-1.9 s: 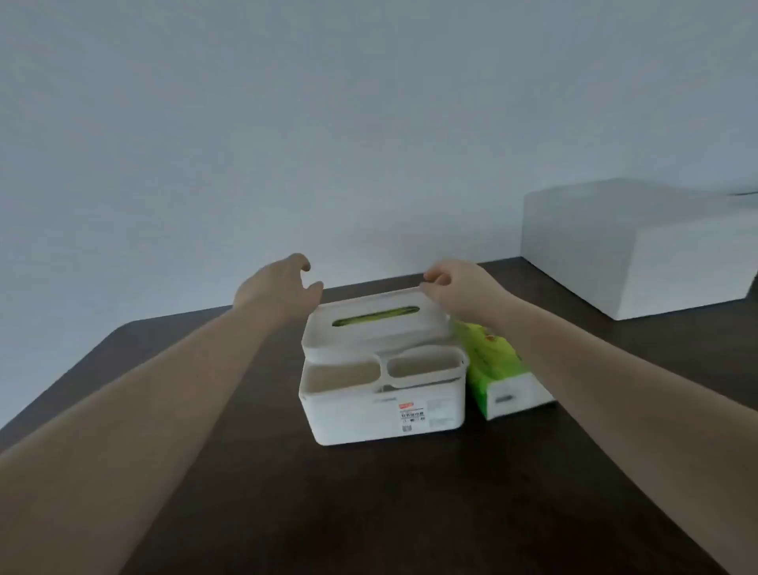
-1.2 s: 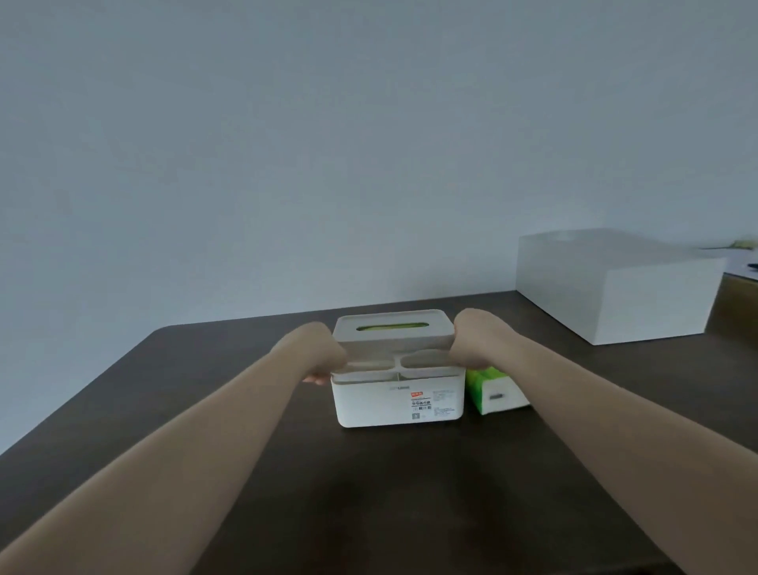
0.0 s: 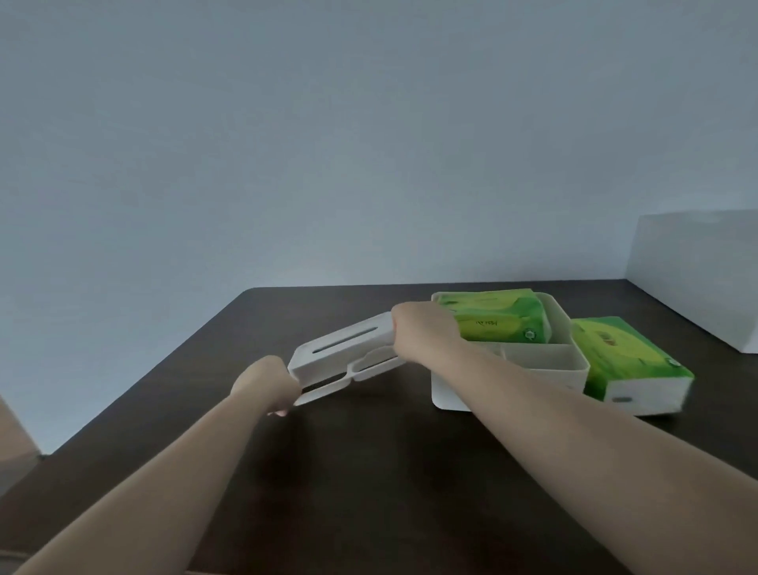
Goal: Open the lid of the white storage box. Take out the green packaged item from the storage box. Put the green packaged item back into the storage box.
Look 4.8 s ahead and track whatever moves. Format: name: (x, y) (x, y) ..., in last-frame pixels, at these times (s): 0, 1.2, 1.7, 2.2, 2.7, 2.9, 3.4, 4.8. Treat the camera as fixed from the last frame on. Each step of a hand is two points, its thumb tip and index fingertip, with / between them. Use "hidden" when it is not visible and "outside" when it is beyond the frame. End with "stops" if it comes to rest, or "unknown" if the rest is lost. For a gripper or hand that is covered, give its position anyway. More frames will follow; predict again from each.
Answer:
white slotted lid: (347, 354) (388, 361) (388, 361) (388, 361) (388, 361) (388, 361) (361, 369) (418, 281)
green tissue pack: (495, 317) (517, 315) (501, 267) (435, 264) (427, 299) stops
green tissue pack: (628, 363) (631, 374) (615, 318) (541, 270) (508, 309) (519, 307) (517, 321) (558, 334)
left hand: (276, 399)/(279, 406) (480, 286)/(454, 320) (444, 255)/(447, 262) (395, 267)/(399, 270) (381, 303)/(390, 302) (375, 306)/(385, 311) (318, 360)/(298, 352) (326, 310)/(326, 317)
right hand: (412, 334)/(401, 333) (573, 344)/(593, 329) (611, 327)/(623, 284) (535, 306)/(521, 241) (506, 323)/(484, 290) (505, 312)/(491, 292) (495, 302)/(482, 303) (490, 264)/(494, 302)

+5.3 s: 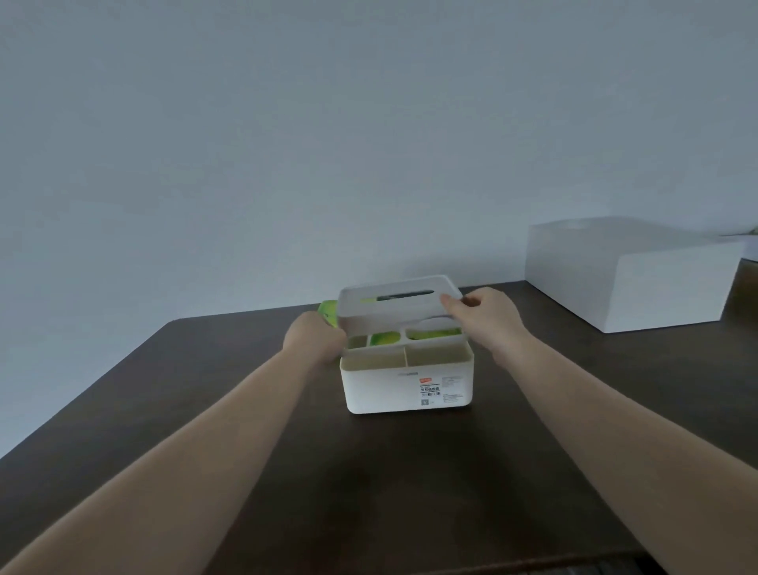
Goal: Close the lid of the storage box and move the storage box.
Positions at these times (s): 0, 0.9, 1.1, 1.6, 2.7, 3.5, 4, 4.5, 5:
white storage box: (407, 377) (407, 377) (407, 377) (407, 377) (407, 377) (415, 384) (484, 335) (514, 309) (517, 293)
white slotted lid: (400, 308) (399, 323) (400, 324) (400, 322) (406, 330) (411, 328) (479, 286) (513, 269) (515, 258)
green tissue pack: (409, 334) (409, 334) (409, 334) (409, 334) (409, 334) (421, 317) (505, 265) (532, 247) (526, 239)
left hand: (332, 337)/(333, 349) (342, 328)/(338, 347) (341, 331)/(342, 351) (336, 317)/(342, 340) (354, 320)/(353, 309) (347, 365)/(351, 378) unknown
right hand: (442, 295)/(454, 316) (456, 310)/(458, 315) (459, 311)/(459, 324) (463, 309)/(464, 327) (460, 308)/(450, 315) (480, 362)/(472, 372) (548, 309)/(539, 321) (564, 285)/(561, 300) (562, 280)/(558, 287)

